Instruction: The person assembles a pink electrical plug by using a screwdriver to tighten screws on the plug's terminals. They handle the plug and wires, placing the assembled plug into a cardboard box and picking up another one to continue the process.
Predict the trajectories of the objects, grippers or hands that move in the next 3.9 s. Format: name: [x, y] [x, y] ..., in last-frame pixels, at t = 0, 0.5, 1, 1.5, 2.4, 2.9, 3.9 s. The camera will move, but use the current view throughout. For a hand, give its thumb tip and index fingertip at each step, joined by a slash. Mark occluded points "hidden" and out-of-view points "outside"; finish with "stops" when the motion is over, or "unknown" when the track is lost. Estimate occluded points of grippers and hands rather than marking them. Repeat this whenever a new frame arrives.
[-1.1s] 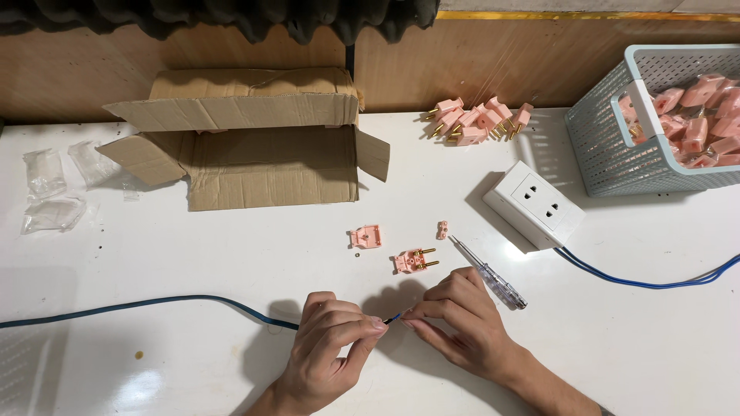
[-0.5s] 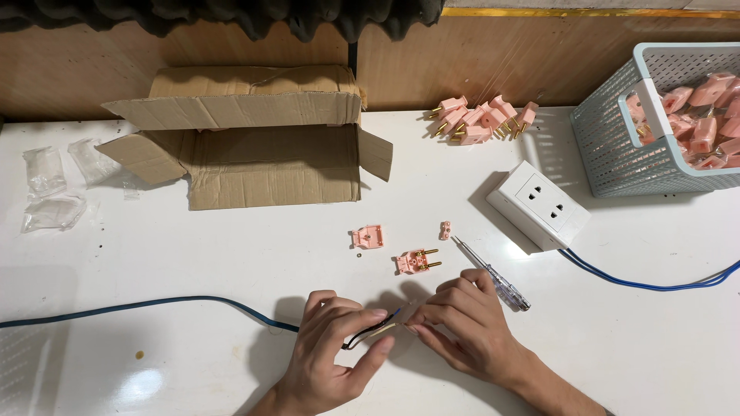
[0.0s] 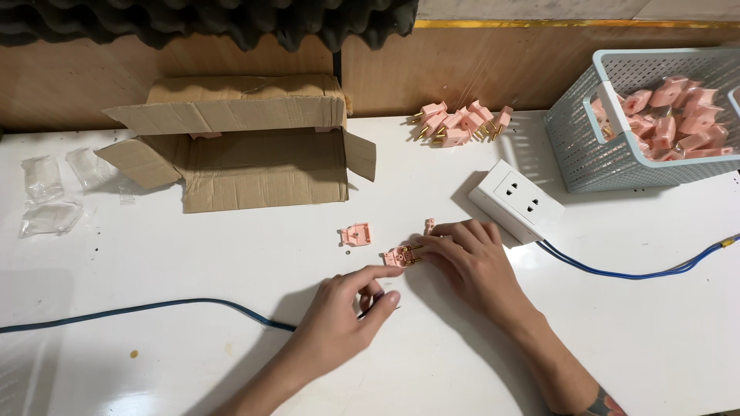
brass plug pin: [417, 257] [418, 258] [416, 260] [413, 271] [403, 277] [396, 283] [390, 287]
left hand: [394, 296]/[402, 278] [380, 318]/[360, 278] [383, 306]/[378, 317] [389, 304]/[379, 301] [378, 295]/[387, 284] [385, 297]/[386, 291] [387, 297]/[384, 288]
right hand: [430, 251]/[415, 243] [424, 243]/[409, 234] [424, 247]/[402, 240] [422, 257]/[400, 250] [420, 280]/[407, 274] [416, 285]/[402, 277] [410, 288]/[397, 282]

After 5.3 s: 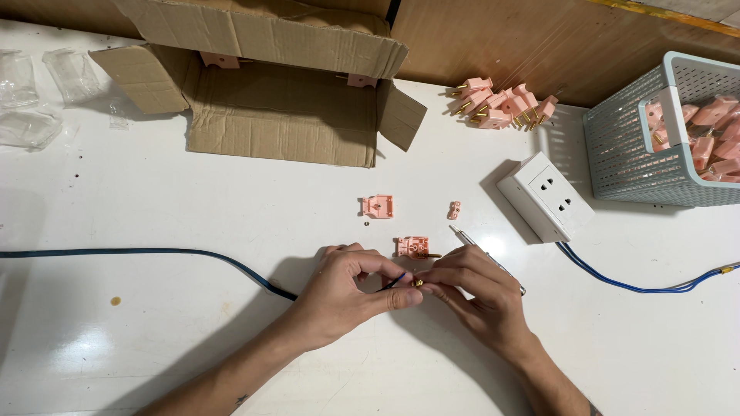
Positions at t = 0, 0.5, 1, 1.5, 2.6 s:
left hand: [422, 297]/[412, 288] [415, 284]/[422, 281] stops
right hand: [426, 283]/[426, 280] [434, 276]/[430, 265] [430, 279]/[427, 270] stops

